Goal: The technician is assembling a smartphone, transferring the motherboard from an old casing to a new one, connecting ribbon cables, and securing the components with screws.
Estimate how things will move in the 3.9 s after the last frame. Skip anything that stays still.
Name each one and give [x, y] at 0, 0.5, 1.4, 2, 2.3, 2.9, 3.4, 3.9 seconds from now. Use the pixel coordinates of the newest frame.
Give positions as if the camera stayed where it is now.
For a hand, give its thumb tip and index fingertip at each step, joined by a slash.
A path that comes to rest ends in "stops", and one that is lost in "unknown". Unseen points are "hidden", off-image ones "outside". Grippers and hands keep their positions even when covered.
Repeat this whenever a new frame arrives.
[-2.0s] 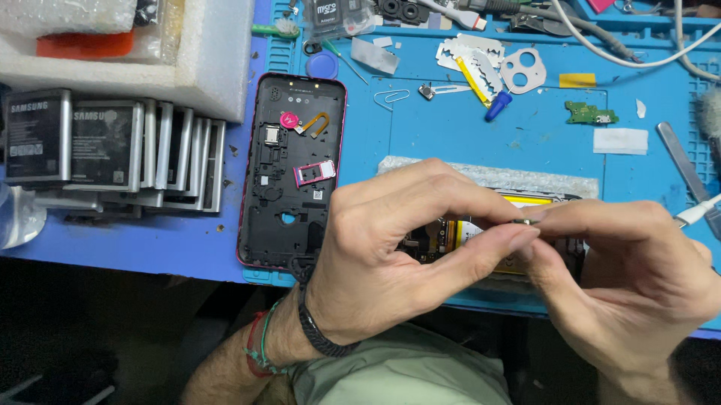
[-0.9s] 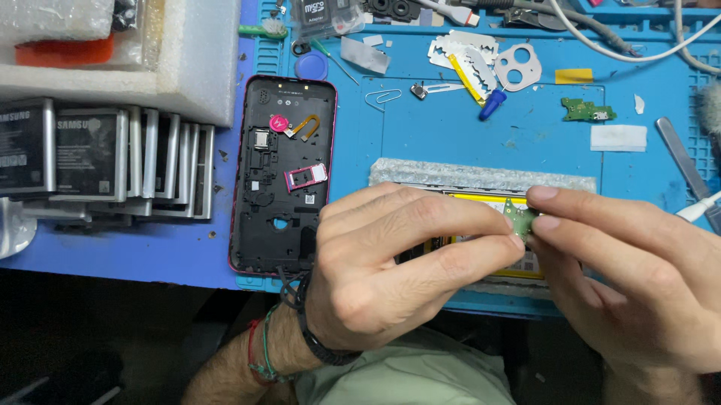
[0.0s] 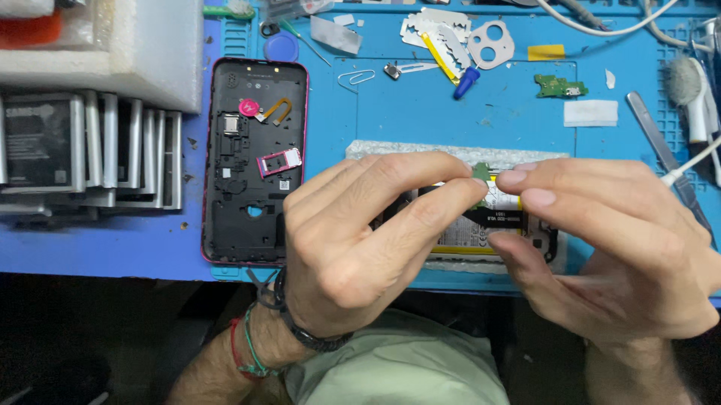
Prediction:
small green charging-port circuit board: [481, 175] [538, 240] [593, 208] [588, 221] [563, 236] [582, 228] [565, 206] [559, 194]
left hand: [451, 188]/[480, 186] [509, 275]/[543, 236] [531, 207]/[507, 179] [563, 207]/[570, 193] [561, 223]/[558, 210] [537, 258]/[504, 185] [531, 250]/[501, 182] [522, 257]/[501, 184]
right hand: [495, 225]/[543, 197] [542, 250]/[582, 208] [623, 217]/[660, 206] [602, 227]/[654, 208] [581, 255]/[608, 235] [595, 260]/[619, 248] [572, 232]/[594, 232] [562, 223]/[578, 226]

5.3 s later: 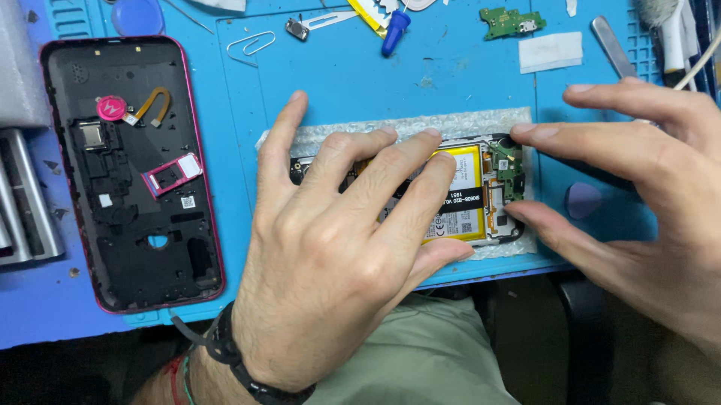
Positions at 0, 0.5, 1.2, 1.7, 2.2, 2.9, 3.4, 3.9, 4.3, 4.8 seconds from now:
small green charging-port circuit board: [508, 168] [508, 178] [513, 176] [506, 165] [518, 183] [508, 175] stops
left hand: [471, 251]/[443, 167] [471, 251]/[447, 166] [487, 255]/[490, 167] [504, 251]/[548, 132] [488, 259]/[522, 146] [486, 210]/[501, 197] [487, 237]/[503, 201] [482, 230]/[494, 206] [484, 229]/[498, 206] [490, 229]/[499, 203]
right hand: [510, 200]/[542, 131] [512, 208]/[536, 140] [553, 219]/[556, 199] [534, 205]/[519, 192] [543, 191]/[534, 174] [550, 198]/[520, 177] [544, 197]/[518, 181] [561, 208]/[543, 195] [556, 222]/[522, 195] [548, 210]/[520, 193]

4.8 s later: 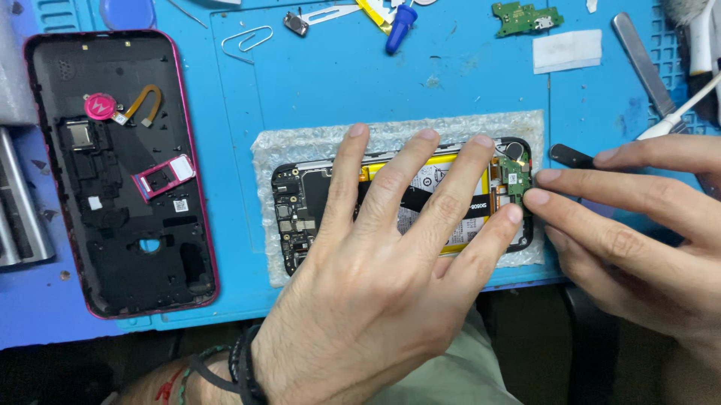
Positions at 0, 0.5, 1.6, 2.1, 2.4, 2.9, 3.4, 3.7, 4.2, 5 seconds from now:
left hand: [497, 237]/[507, 209] [488, 233]/[508, 204] [490, 241]/[503, 206] [479, 234]/[510, 204] [487, 235]/[514, 207] [492, 235]/[514, 201] [492, 229]/[510, 200] [495, 227]/[513, 200] [491, 226]/[507, 202] [502, 223]/[506, 200]
right hand: [558, 215]/[529, 195] [559, 221]/[527, 194] [573, 222]/[548, 178] [562, 218]/[529, 188] [565, 209]/[531, 184] [569, 205]/[535, 179] [558, 194]/[530, 176] [561, 190]/[534, 178] [590, 214]/[561, 188] [558, 216]/[532, 196]

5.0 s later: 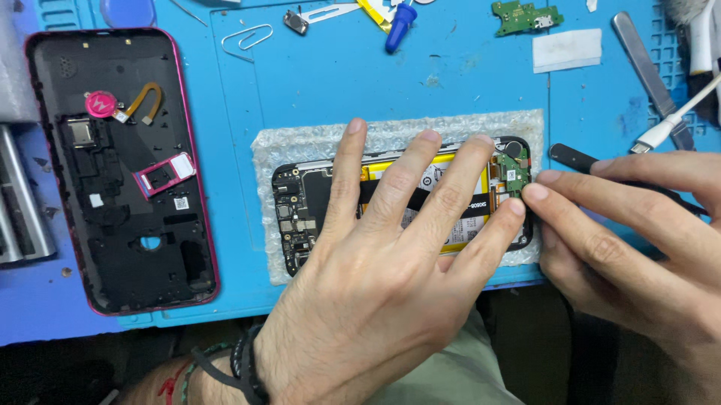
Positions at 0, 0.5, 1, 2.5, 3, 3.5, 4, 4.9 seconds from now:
left hand: [498, 221]/[502, 199] [488, 222]/[506, 195] [491, 220]/[500, 199] [493, 251]/[512, 207] [472, 250]/[514, 210] [485, 231]/[516, 197] [502, 223]/[510, 175] [520, 229]/[519, 180]
right hand: [555, 214]/[529, 195] [583, 246]/[529, 194] [605, 225]/[529, 193] [602, 239]/[527, 187] [594, 233]/[527, 188] [590, 230]/[520, 190] [595, 227]/[521, 190] [595, 224]/[520, 189]

